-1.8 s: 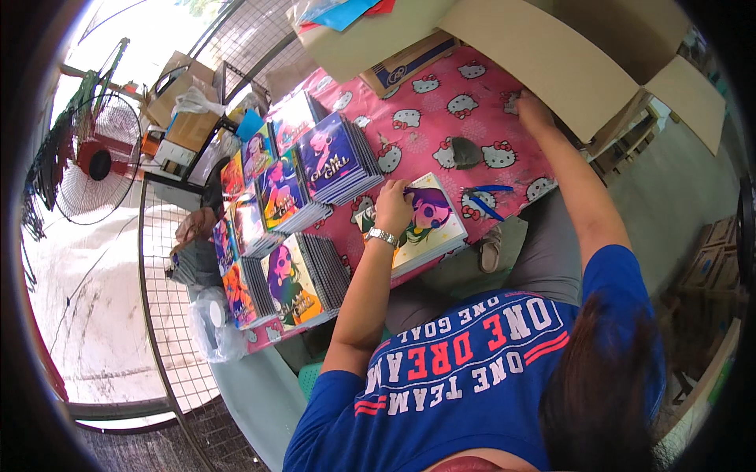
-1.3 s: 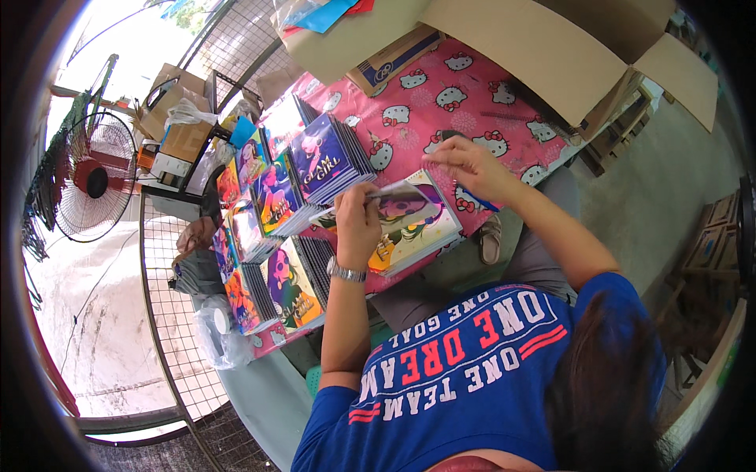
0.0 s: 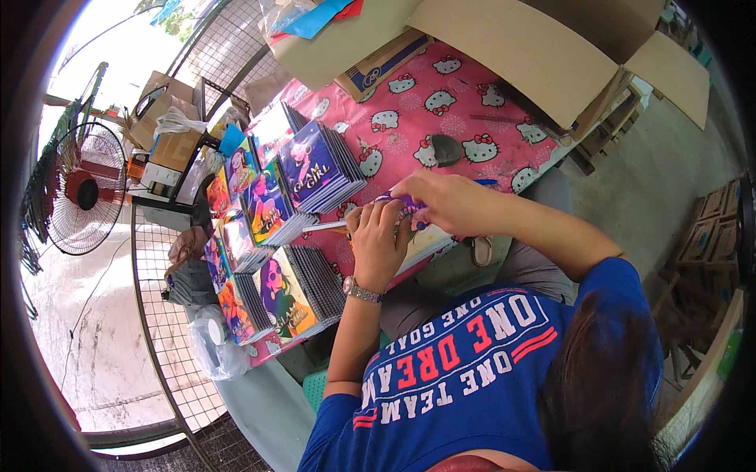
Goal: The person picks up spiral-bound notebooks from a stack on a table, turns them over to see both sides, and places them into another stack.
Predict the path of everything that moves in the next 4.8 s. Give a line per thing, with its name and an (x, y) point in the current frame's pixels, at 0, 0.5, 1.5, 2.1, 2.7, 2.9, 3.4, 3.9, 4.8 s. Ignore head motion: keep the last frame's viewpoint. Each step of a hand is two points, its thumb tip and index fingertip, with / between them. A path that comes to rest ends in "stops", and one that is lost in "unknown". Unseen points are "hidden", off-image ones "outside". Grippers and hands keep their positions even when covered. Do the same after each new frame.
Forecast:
cream spiral notebook with purple-haired girl cover: (376, 218) (372, 223) (376, 226) (386, 224) (387, 222) (390, 220) (390, 194) (386, 196) (263, 297)
dark green rubber pad: (445, 150) (410, 178) (385, 197) (383, 204) (367, 204) (360, 202) (440, 147) (446, 144) (446, 144)
blue-handled pliers: (484, 183) (484, 183) (484, 183) (484, 183) (484, 183) (484, 183) (484, 183) (411, 229) (464, 187)
thin wire spiral coil: (454, 213) (458, 218) (436, 217) (430, 217) (409, 214) (406, 209) (383, 177) (373, 183) (267, 283)
left hand: (406, 218)/(400, 205) (398, 223)/(381, 215) (386, 225)/(364, 213) (396, 224)/(373, 212) (367, 224)/(349, 214) (368, 224)/(351, 216) (349, 215)/(340, 205) (349, 217)/(342, 210) (236, 265)/(235, 257)
right hand: (416, 212)/(398, 188) (417, 190)/(400, 178) (407, 202)/(392, 189) (397, 211)/(384, 204) (374, 203)/(364, 203) (366, 205)/(360, 205) (434, 162)/(435, 138) (424, 238)/(413, 199) (469, 195)/(462, 169)

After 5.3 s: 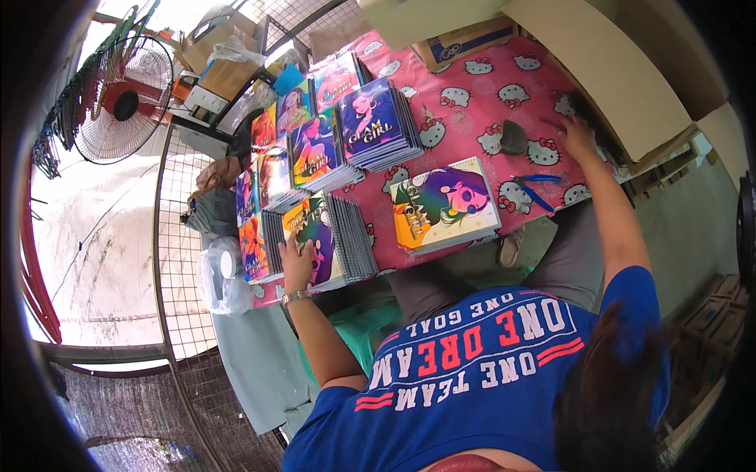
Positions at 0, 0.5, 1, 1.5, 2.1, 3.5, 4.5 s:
cream spiral notebook with purple-haired girl cover: (444, 205) (444, 205) (447, 200) (452, 195) stops
thin wire spiral coil: hidden hidden hidden (497, 180) (503, 192) (497, 187) (501, 199)
left hand: (310, 240)/(292, 226) (338, 190)/(325, 175) (426, 174)/(422, 160) (444, 188)/(443, 175) (456, 189)/(445, 182) (461, 186)/(459, 176) (463, 195)/(461, 181)
right hand: (564, 130)/(563, 116) (547, 88)/(540, 81) (504, 157)/(499, 140) (488, 178)/(477, 165) (489, 194)/(476, 181) (485, 187)/(476, 173) (482, 168)/(473, 152)

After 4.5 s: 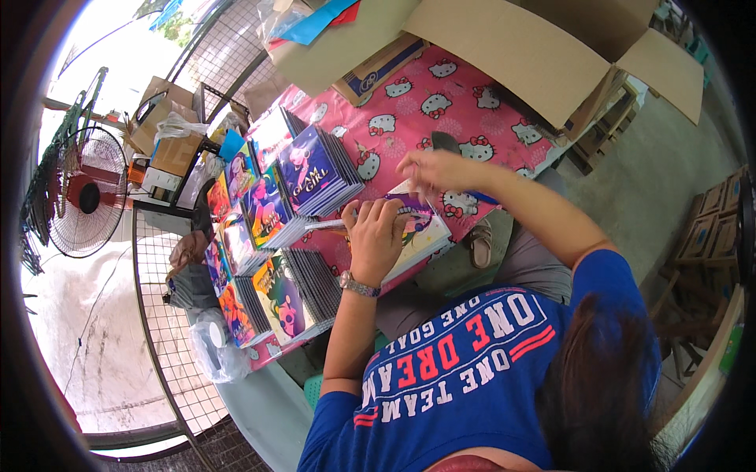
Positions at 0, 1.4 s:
dark green rubber pad: (445, 143) (401, 202)
left hand: (405, 215)/(400, 203) (411, 224)/(386, 213)
right hand: (419, 184)/(409, 171) (418, 209)/(392, 207)

